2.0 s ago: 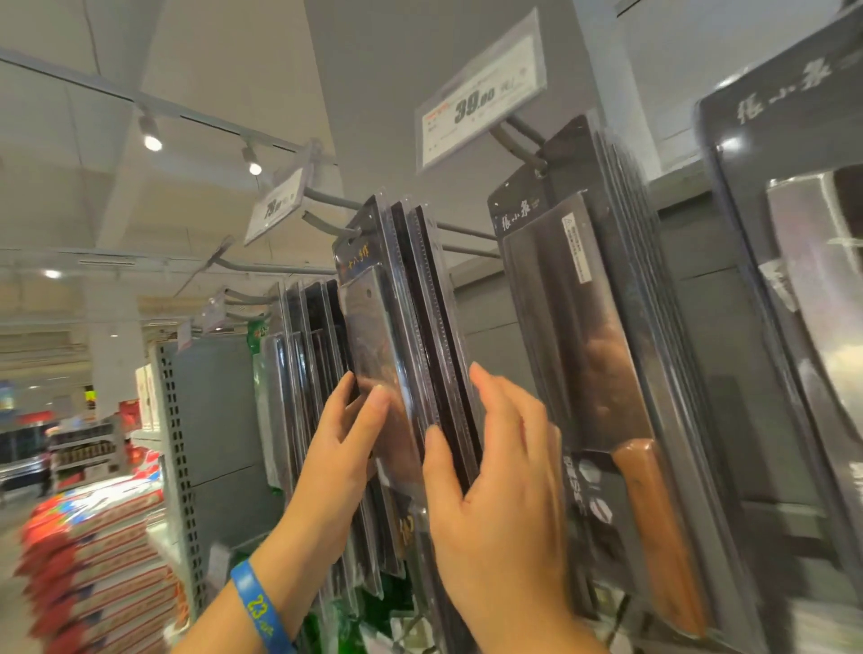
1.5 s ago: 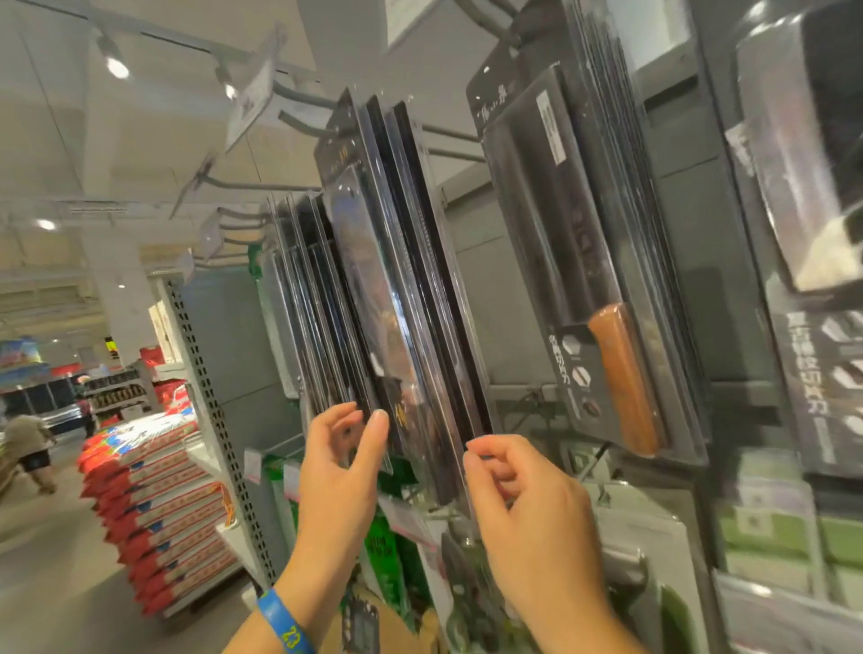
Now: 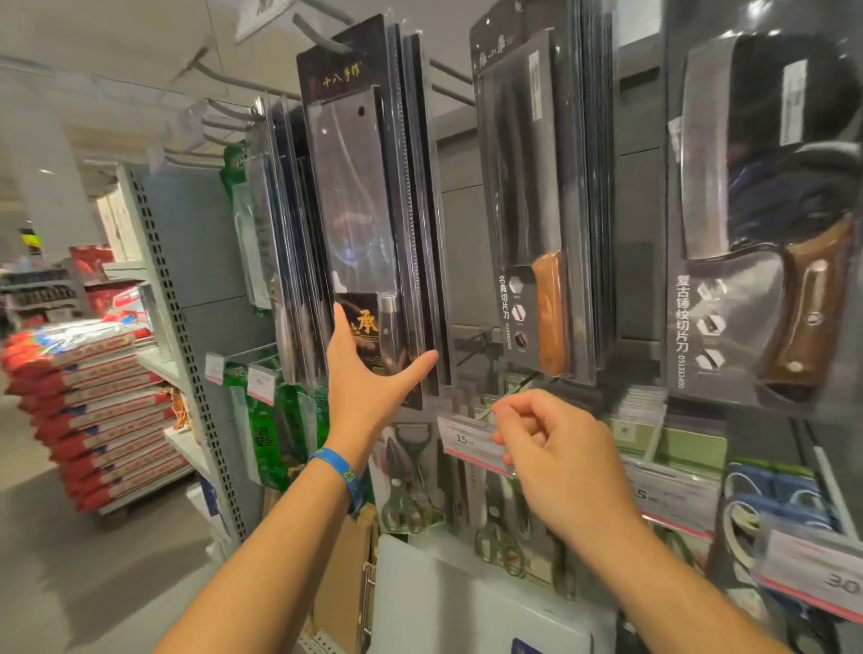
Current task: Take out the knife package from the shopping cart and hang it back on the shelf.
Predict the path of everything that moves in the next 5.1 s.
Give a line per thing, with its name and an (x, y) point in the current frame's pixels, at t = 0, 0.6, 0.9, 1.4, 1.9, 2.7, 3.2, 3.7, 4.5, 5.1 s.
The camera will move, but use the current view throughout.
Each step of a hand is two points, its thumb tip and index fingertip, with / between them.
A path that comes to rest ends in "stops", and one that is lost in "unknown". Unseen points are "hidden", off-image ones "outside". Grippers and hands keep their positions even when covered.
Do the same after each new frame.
left hand: (435, 352)/(337, 299) (770, 280)/(771, 337) outside outside outside outside outside outside outside outside
right hand: (502, 406)/(491, 422) outside outside outside outside outside outside outside outside outside

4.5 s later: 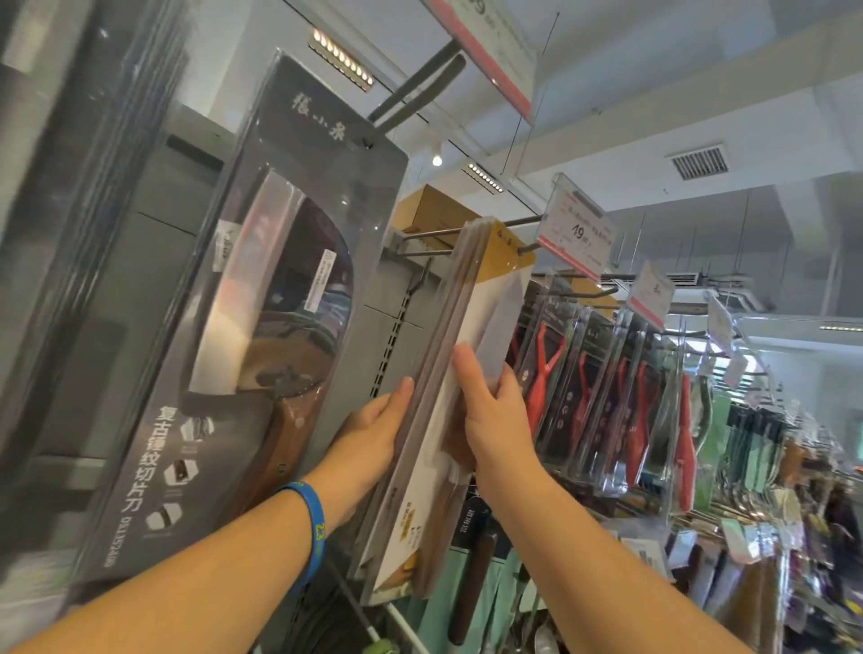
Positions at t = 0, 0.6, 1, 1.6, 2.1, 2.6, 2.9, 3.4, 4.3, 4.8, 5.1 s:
yellow and white knife packages: (452, 411) (456, 415) (451, 410) (462, 406) (454, 405) (452, 404) (457, 400) (472, 421) (484, 491) hidden hidden
left hand: (410, 374)/(424, 395) (395, 374)/(406, 409) (387, 372)/(394, 398) (412, 371)/(407, 360) (403, 373)/(400, 368) (398, 376)/(404, 389) (405, 377)/(409, 390) (423, 399)/(401, 363) unknown
right hand: (467, 342)/(469, 356) (471, 399)/(466, 392) (480, 393)/(469, 388) (461, 358)/(490, 342) (424, 382)/(493, 351) (422, 381)/(497, 346) (423, 380)/(500, 351) (437, 404)/(523, 365) (89, 596)/outside unknown

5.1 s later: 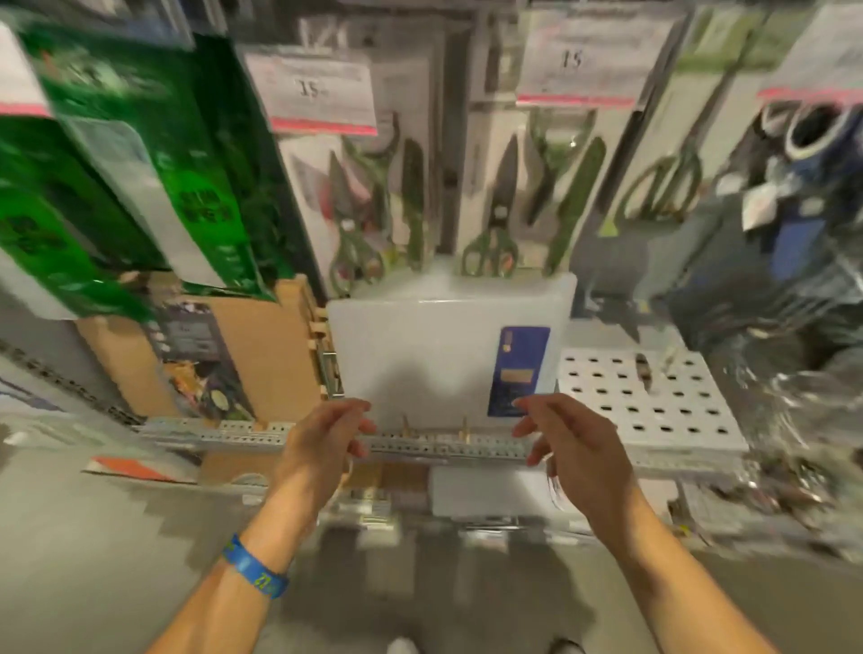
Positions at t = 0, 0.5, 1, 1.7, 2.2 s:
left hand: (359, 409)/(373, 408) (179, 185)/(205, 186) outside outside outside
right hand: (533, 405)/(513, 414) (356, 190)/(335, 199) outside outside outside

